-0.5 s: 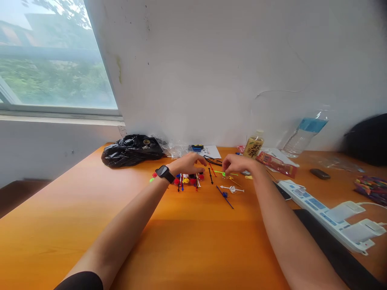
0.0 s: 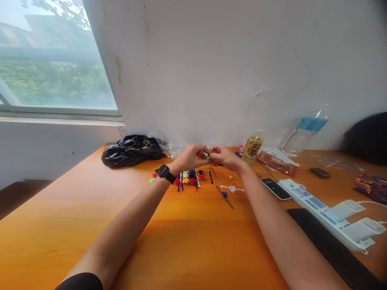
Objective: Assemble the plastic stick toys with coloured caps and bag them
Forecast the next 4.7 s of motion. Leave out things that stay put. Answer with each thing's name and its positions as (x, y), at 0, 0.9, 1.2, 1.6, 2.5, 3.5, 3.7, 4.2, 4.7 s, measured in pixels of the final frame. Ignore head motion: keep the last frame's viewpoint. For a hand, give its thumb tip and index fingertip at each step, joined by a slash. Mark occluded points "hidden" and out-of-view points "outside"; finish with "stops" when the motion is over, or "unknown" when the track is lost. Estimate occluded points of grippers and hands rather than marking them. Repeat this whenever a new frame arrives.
green plastic stick: (209, 155) (213, 168) (214, 172) (219, 177) stops
green round cap: (208, 157) hidden hidden (204, 183) stops
yellow plastic stick: (230, 178) hidden hidden (233, 179) (212, 155) (215, 165) (216, 163) (215, 171) (221, 175)
yellow round cap: (230, 177) hidden hidden (231, 177) (210, 152) (214, 163) (212, 165) hidden hidden
left hand: (211, 162)/(211, 158) (213, 190)/(213, 186) (211, 191)/(209, 187) (202, 186)/(205, 185) (211, 155)/(213, 151) (213, 167)/(215, 163) (212, 168)/(215, 166) (207, 175)/(209, 173) (207, 172)/(207, 166)
right hand: (209, 159)/(209, 156) (209, 176)/(211, 167) (213, 176)/(210, 167) (227, 177)/(227, 172) (210, 151)/(210, 149) (214, 165)/(215, 162) (215, 168)/(217, 167) (215, 177)/(217, 170) (234, 191)/(234, 183)

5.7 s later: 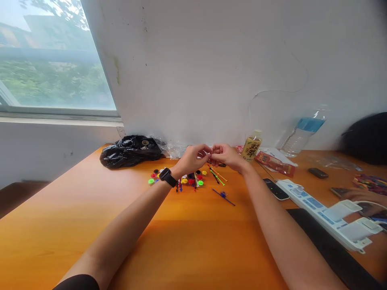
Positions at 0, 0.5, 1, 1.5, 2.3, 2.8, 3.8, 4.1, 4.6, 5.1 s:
green plastic stick: (217, 177) (217, 177) (217, 177) (217, 177) (217, 177) (217, 177) (217, 177) (217, 177) (217, 177) (215, 186)
white plastic stick: (212, 153) (221, 166) (222, 175) stops
white round cap: (210, 155) hidden hidden hidden (206, 176) stops
blue plastic stick: (224, 197) (224, 197) (224, 197) (224, 193) (213, 148) (213, 156) (216, 157) (216, 157) (216, 170) (212, 182)
blue round cap: (223, 194) (223, 194) (223, 194) (223, 191) (211, 149) (212, 157) (199, 155) (195, 154) (207, 185) (207, 183)
black plastic stick: (215, 176) (215, 176) (215, 176) (215, 176) (215, 176) (215, 176) (215, 176) (215, 176) (215, 176) (211, 185)
left hand: (211, 156)/(213, 154) (211, 171)/(213, 171) (210, 183)/(211, 182) (206, 174)/(210, 173) (212, 153)/(213, 149) (210, 162)/(214, 159) (206, 163)/(206, 164) (204, 160)/(203, 158) (211, 190)/(213, 187) (207, 184)/(209, 179)
right hand: (207, 157)/(212, 155) (217, 166)/(216, 166) (221, 177)/(223, 174) (227, 196)/(224, 190) (215, 147)/(213, 146) (212, 159)/(211, 157) (202, 162)/(206, 159) (210, 161)/(214, 156) (214, 172)/(217, 169) (210, 180)/(209, 173)

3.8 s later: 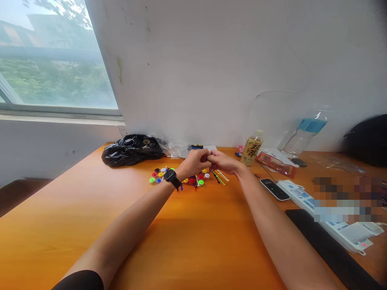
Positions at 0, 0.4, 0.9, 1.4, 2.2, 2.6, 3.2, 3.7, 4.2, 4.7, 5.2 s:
green plastic stick: (219, 177) (219, 177) (219, 177) (216, 185) (216, 182) stops
blue plastic stick: (217, 157) (217, 157) (216, 170) (213, 182) (210, 182) hidden hidden hidden hidden hidden hidden
blue round cap: (199, 154) (195, 154) (208, 184) (209, 183) stops
black plastic stick: (216, 176) (216, 176) (216, 176) (212, 184) (209, 183) hidden hidden hidden hidden hidden hidden
left hand: (207, 163)/(207, 163) (205, 160)/(204, 157) (211, 190)/(214, 187) (208, 184)/(210, 178) (189, 149)/(189, 147) (176, 177)/(179, 165) (177, 177)/(181, 164) (179, 182)/(182, 169) (173, 174)/(178, 165) (174, 176)/(177, 166) (169, 167)/(169, 167)
right hand: (203, 162)/(207, 158) (211, 161)/(215, 156) (215, 172)/(217, 169) (210, 180)/(210, 173) (212, 162)/(212, 163) (191, 176)/(187, 167) (193, 181)/(188, 170) (191, 183)/(185, 173) (197, 179)/(194, 167) (206, 169)/(202, 158) (211, 166)/(206, 160)

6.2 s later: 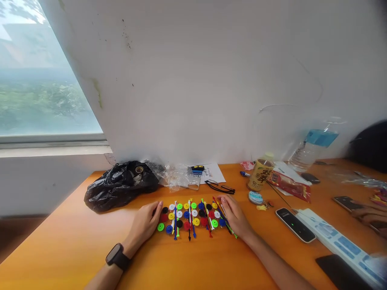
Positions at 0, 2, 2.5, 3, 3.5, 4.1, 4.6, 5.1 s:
blue round cap: (169, 229) (169, 229) (169, 229) (169, 229) (169, 229) (168, 233) (167, 232) (200, 268)

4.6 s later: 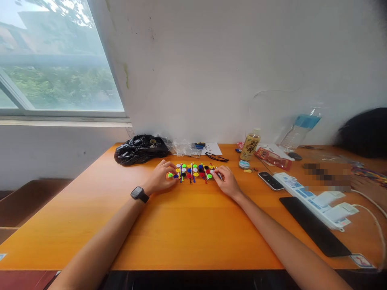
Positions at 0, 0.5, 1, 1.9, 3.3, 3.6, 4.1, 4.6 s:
blue round cap: (176, 176) (198, 192) (199, 197) (199, 197) (199, 197) (199, 197) (199, 198) (199, 194)
blue plastic stick: (181, 173) (181, 173) (181, 173) (181, 173) (182, 171) (193, 177) (212, 182) (199, 188)
left hand: (178, 178)/(178, 177) (200, 197)/(201, 196) (181, 183)/(173, 184) (180, 181)/(178, 184) (181, 173)/(174, 178) (197, 180)/(191, 185) (204, 205)/(198, 196) (202, 199)/(199, 186)
right hand: (213, 172)/(213, 175) (212, 173)/(213, 176) (212, 173)/(212, 176) (212, 174)/(212, 177) (211, 175)/(211, 178) (205, 178)/(201, 177) (208, 175)/(204, 174) (201, 190)/(198, 189)

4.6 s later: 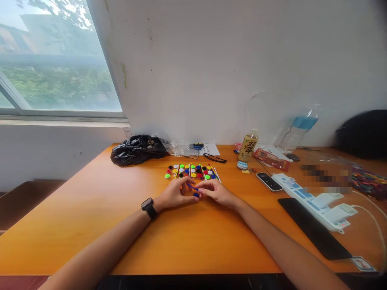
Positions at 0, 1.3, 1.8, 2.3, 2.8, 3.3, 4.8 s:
blue plastic stick: (195, 188) hidden (196, 195) stops
left hand: (199, 200)/(196, 187) (197, 196)/(194, 201) (194, 193)/(195, 193) (179, 172)/(181, 176) (181, 181)/(183, 166) (185, 186)/(190, 171) (186, 184)/(192, 173)
right hand: (198, 191)/(195, 190) (194, 195)/(197, 192) (197, 191)/(200, 191) (210, 170)/(212, 182) (207, 180)/(204, 170) (206, 181)/(199, 172) (202, 183)/(194, 174)

